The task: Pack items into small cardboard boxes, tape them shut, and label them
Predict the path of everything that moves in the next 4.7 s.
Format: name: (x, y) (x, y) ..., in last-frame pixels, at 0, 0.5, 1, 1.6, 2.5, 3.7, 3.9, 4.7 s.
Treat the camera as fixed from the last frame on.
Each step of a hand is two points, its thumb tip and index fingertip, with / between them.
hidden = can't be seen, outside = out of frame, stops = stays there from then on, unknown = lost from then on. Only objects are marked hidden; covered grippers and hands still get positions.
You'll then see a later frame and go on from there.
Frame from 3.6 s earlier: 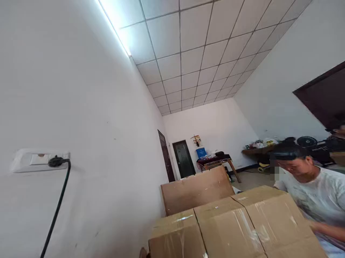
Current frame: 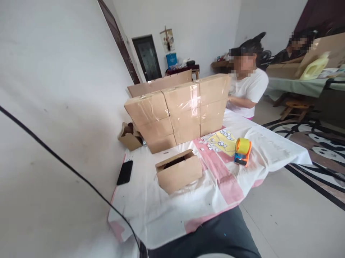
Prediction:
small brown cardboard box: (179, 171) (180, 170) (179, 166) (177, 164) (180, 164) (176, 165) stops
tape dispenser with yellow roll: (243, 151) (243, 151) (241, 148) (227, 152) hidden (229, 163) (230, 163) (232, 164)

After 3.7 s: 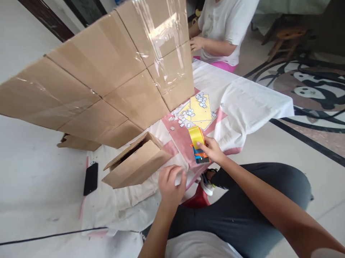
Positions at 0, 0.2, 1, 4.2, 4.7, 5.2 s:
tape dispenser with yellow roll: (199, 144) (198, 145) (199, 145) (207, 132) (189, 134) (186, 131)
strip of clear tape: hidden hidden (203, 171) (163, 159) (150, 159) (149, 168)
left hand: (179, 171)/(179, 168) (199, 162)/(196, 155) (205, 167)/(203, 176) (157, 162)/(154, 158) (136, 167)/(137, 160) (126, 177)/(118, 173)
right hand: (195, 143)/(196, 145) (198, 141)/(197, 145) (208, 133)/(207, 144) (201, 118)/(202, 125) (161, 128)/(162, 125) (143, 160)/(135, 163)

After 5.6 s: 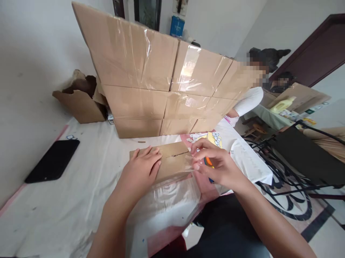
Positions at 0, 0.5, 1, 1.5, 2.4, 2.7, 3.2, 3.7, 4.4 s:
strip of clear tape: (175, 166) (162, 160) (158, 159) (158, 161) (158, 158) stops
left hand: (159, 161)/(162, 157) (164, 170)/(162, 158) (163, 169)/(158, 154) (161, 171)/(166, 165) (164, 178)/(170, 164) (163, 181)/(170, 163) (165, 178)/(171, 162) stops
right hand: (191, 164)/(192, 167) (165, 159)/(168, 160) (165, 158)/(168, 160) (166, 157)/(168, 159) (225, 133)/(227, 136) (223, 145)/(223, 144) (218, 144)/(216, 140) (225, 140)/(225, 138) (225, 141)/(224, 139)

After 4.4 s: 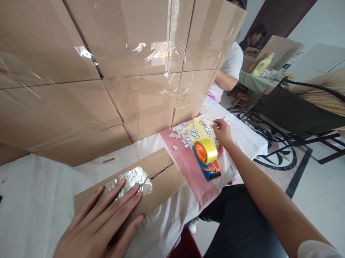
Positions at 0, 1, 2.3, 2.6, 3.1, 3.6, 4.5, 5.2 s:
small brown cardboard box: (134, 190) (135, 185) (152, 195) (152, 195) (152, 195) (152, 195) (146, 196) (148, 199)
small white sticker label: hidden (213, 115) (223, 129) (207, 126) (193, 145) (201, 169) (182, 178) (182, 181)
left hand: (138, 222)/(141, 194) (138, 219)/(142, 193) (225, 131)/(216, 133) (211, 128)/(203, 133) (198, 148)/(189, 156) (207, 174)/(195, 181) (143, 179)/(138, 171) (139, 180)/(135, 169)
right hand: (214, 125)/(213, 123) (214, 119)/(218, 119) (232, 130)/(224, 133) (212, 132)/(215, 135) (213, 128)/(210, 126) (207, 169)/(197, 165) (182, 180)/(180, 176) (180, 186)/(180, 182)

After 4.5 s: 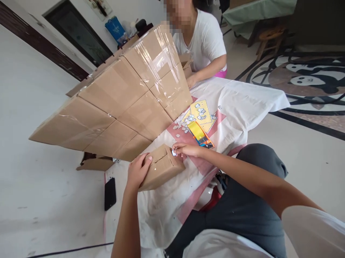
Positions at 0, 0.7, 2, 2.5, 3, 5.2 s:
small brown cardboard box: (160, 167) (160, 168) (160, 167) (160, 167) (159, 167) (207, 79)
left hand: (150, 157)/(150, 155) (147, 158)/(147, 154) (145, 158)/(143, 150) (144, 158)/(148, 156) (143, 160)/(147, 156) (165, 192)/(166, 185)
right hand: (173, 154)/(174, 152) (174, 157)/(176, 156) (173, 157)/(176, 156) (173, 156)/(175, 153) (179, 165)/(169, 155) (203, 95)/(207, 90)

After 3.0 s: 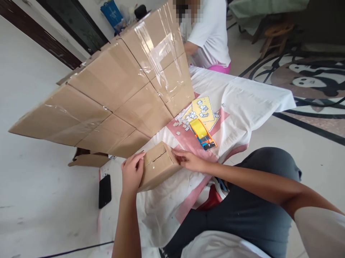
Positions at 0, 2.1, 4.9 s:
small brown cardboard box: (158, 166) (209, 73) hidden
cardboard box with torn flaps: (89, 158) (89, 158) (108, 230)
white and green drink carton: hidden (102, 156) (132, 169)
left hand: (141, 159)/(146, 154) (164, 191)/(165, 184) outside
right hand: (180, 164)/(170, 153) (208, 90)/(212, 85) (151, 170)/(148, 166)

